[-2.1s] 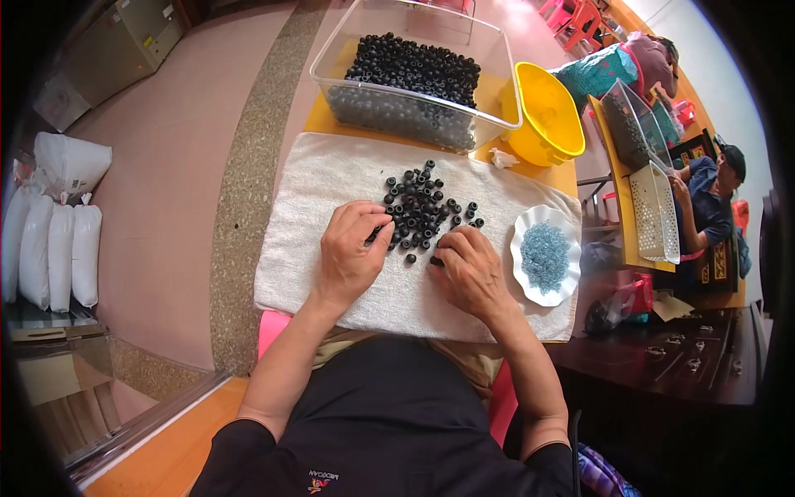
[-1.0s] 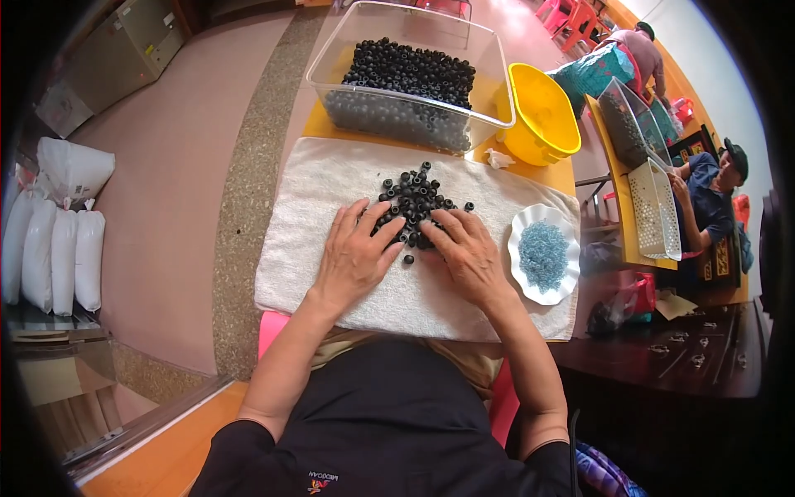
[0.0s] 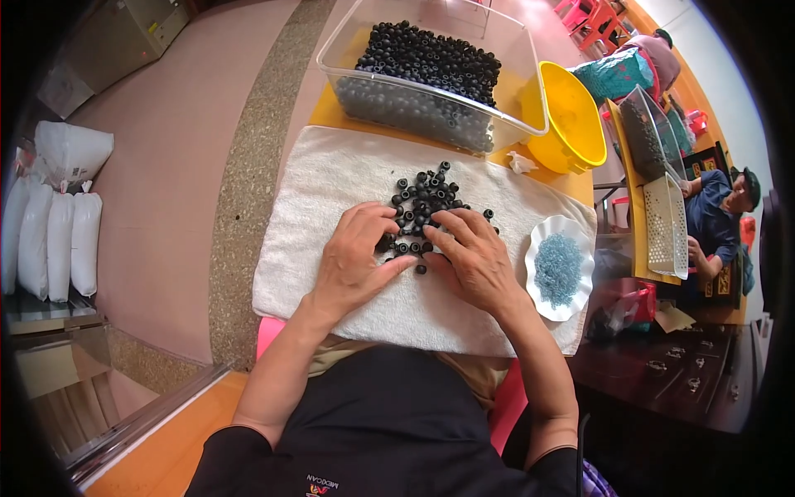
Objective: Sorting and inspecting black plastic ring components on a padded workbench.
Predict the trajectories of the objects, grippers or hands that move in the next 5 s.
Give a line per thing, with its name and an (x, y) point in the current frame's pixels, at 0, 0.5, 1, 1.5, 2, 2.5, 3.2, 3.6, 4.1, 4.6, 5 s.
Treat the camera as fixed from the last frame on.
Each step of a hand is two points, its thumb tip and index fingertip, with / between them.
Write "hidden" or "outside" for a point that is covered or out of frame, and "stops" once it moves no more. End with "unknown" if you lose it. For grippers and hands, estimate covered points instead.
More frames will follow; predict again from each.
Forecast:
large pile of black plastic rings: (427, 211) (422, 212) (419, 209) (420, 209) (426, 216) (429, 213) (431, 213) (432, 212) (430, 208) (448, 216) (417, 212)
left hand: (405, 258)/(393, 230) (392, 247)/(391, 228) (388, 244)/(387, 229) (389, 242)/(387, 228) (389, 242)/(386, 229) (406, 259)/(409, 237) (406, 260)/(408, 243) (400, 255)/(404, 239) (403, 253)/(405, 239) (425, 245)/(425, 222) (481, 248)/(481, 238)
right hand: (435, 256)/(433, 231) (434, 252)/(429, 230) (417, 241)/(417, 229) (418, 242)/(428, 237) (459, 245)/(459, 234) (453, 264)/(442, 248) (430, 272)/(424, 264) (426, 273)/(426, 267) (432, 251)/(436, 244) (502, 221)/(509, 220) (525, 221)/(533, 221)

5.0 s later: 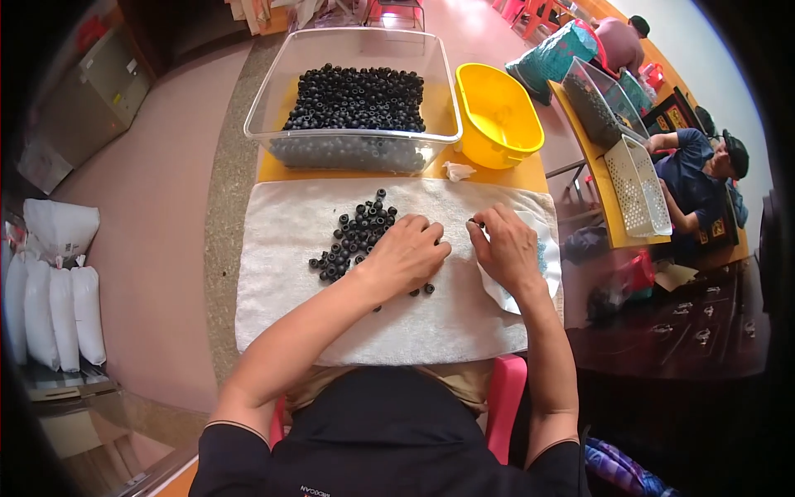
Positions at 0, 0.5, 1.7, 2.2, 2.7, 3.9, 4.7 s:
large pile of black plastic rings: (366, 241) (371, 247) (374, 275) (362, 263) stops
left hand: (436, 260)/(435, 251) (391, 279)/(388, 272) (393, 245)/(384, 233) (352, 200)/(344, 193) (368, 187)/(358, 182) (359, 207)/(353, 202) (352, 180)/(346, 183)
right hand: (472, 225)/(480, 223) (451, 247)/(455, 241) (397, 294)/(390, 270) (414, 239)/(414, 221) (419, 163)/(418, 152) (385, 133)/(371, 127) (357, 137)/(341, 127)

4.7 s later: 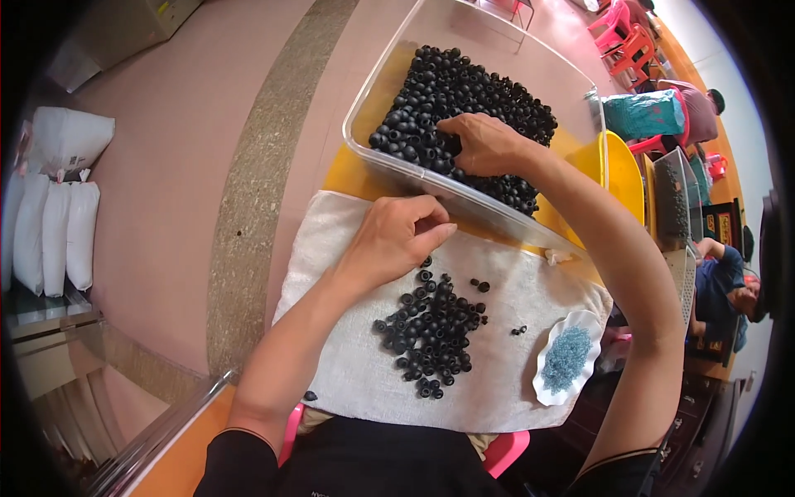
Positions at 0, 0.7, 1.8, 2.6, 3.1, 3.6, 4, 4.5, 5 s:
small bunch of black rings: hidden (456, 143) (522, 139) (593, 267) (520, 325) stops
left hand: (447, 228)/(435, 225) (445, 226)/(436, 224) (322, 401)/(318, 385) (362, 359)/(359, 344) (374, 349)/(374, 336) (382, 347)/(380, 335) (384, 343)/(380, 333) (411, 215)/(372, 128) (431, 195)/(388, 144)
right hand: (456, 158)/(437, 133) (462, 158)/(456, 145) (514, 151)/(506, 138) (568, 280)/(554, 263) (516, 331)/(505, 319) (557, 309)/(551, 296) (542, 162)/(530, 152) (460, 152)/(446, 128) (434, 168)/(419, 156)

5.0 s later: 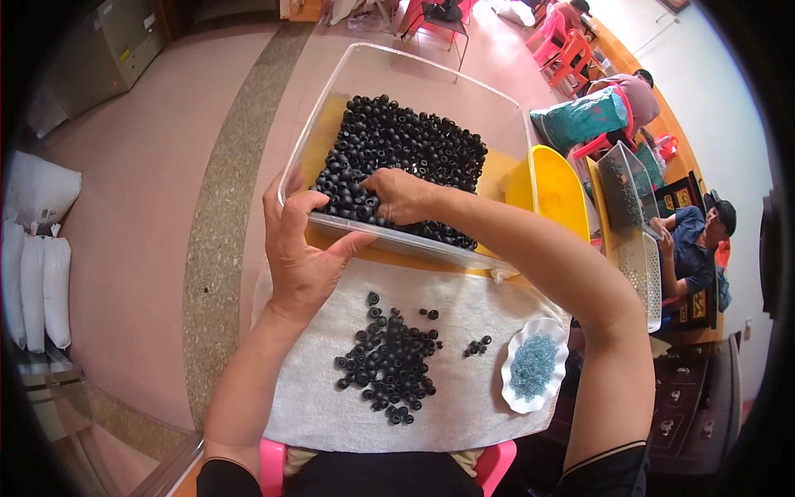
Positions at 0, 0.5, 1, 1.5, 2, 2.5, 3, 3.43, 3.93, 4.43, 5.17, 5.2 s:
handful of black rings: hidden hidden (406, 171) (437, 176) (463, 179) (501, 313) (468, 336) (476, 343) stops
left hand: (372, 238)/(326, 198) (375, 241)/(327, 205) (373, 242)/(326, 208) (365, 242)/(325, 212) (360, 244)/(323, 214) (358, 239)/(321, 208) (357, 237)/(320, 208) (358, 237)/(323, 206) (360, 240)/(328, 207) (361, 239)/(330, 205) (360, 240)/(332, 211) (361, 240)/(333, 211)
right hand: (377, 211)/(364, 201) (373, 219)/(369, 214) (395, 189)/(392, 184) (419, 186)/(414, 186) (438, 189)/(447, 184) (477, 319)/(480, 312) (462, 341)/(461, 333) (480, 342)/(474, 322) (474, 315)/(472, 297) (467, 371)/(467, 361) (438, 376)/(432, 363) (436, 373)/(431, 359)

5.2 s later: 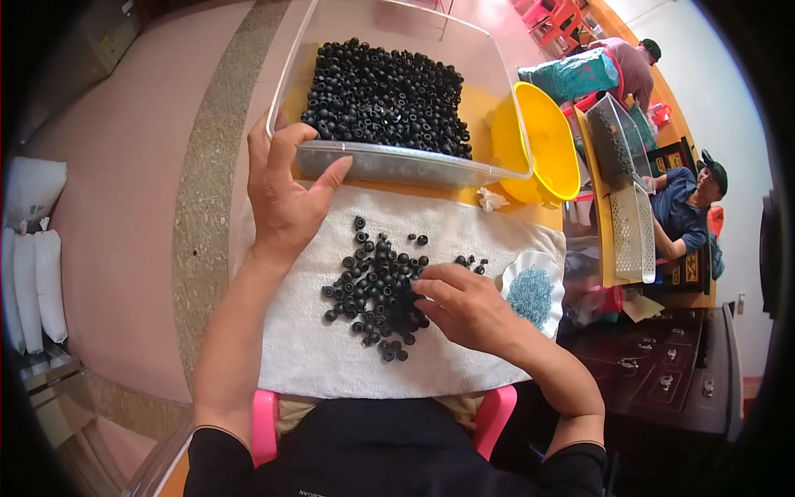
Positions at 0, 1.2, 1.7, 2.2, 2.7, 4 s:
handful of black rings: hidden hidden hidden (372, 113) (463, 102) (468, 264)
left hand: (343, 162)/(314, 129) (356, 172)/(324, 141) (359, 174)/(316, 147) (352, 173)/(313, 146) (346, 168)/(312, 142) (341, 167)/(307, 138)
right hand: (428, 305)/(421, 289) (388, 141)/(373, 124) (346, 150)/(346, 141) (375, 128)/(366, 121) (434, 114)/(426, 103) (462, 271)/(456, 253)

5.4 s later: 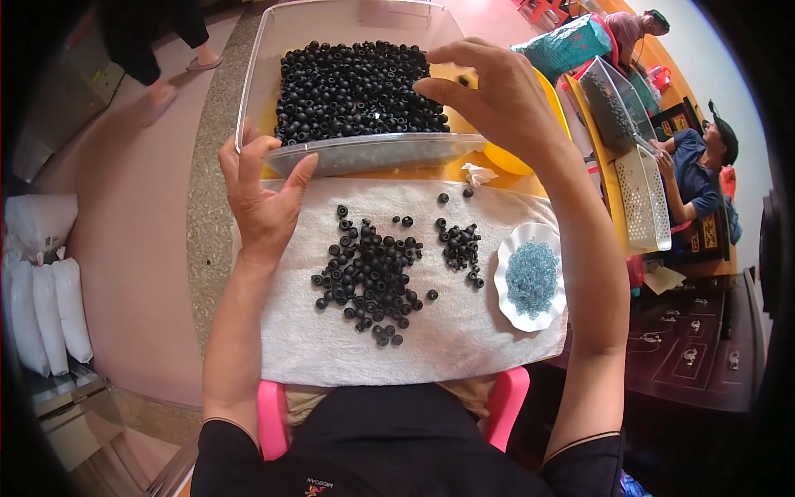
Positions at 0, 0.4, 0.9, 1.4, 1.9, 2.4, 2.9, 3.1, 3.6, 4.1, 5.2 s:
left hand: (314, 162)/(280, 138) (315, 159)/(281, 136) (303, 168)/(273, 150) (300, 165)/(272, 146) (311, 162)/(280, 139) (314, 160)/(279, 137) (315, 160)/(281, 137) (315, 161)/(281, 138) (314, 163)/(281, 140) (303, 159)/(271, 146) (285, 163)/(257, 151)
right hand: (436, 72)/(450, 63) (471, 196)/(465, 189) (448, 202)/(439, 192) (439, 212)/(436, 198) (451, 112)/(451, 87) (443, 286)/(441, 277) (415, 261)/(417, 245) (419, 261)/(419, 250) (449, 261)/(446, 249) (477, 285)/(473, 276) (497, 284)/(499, 274)

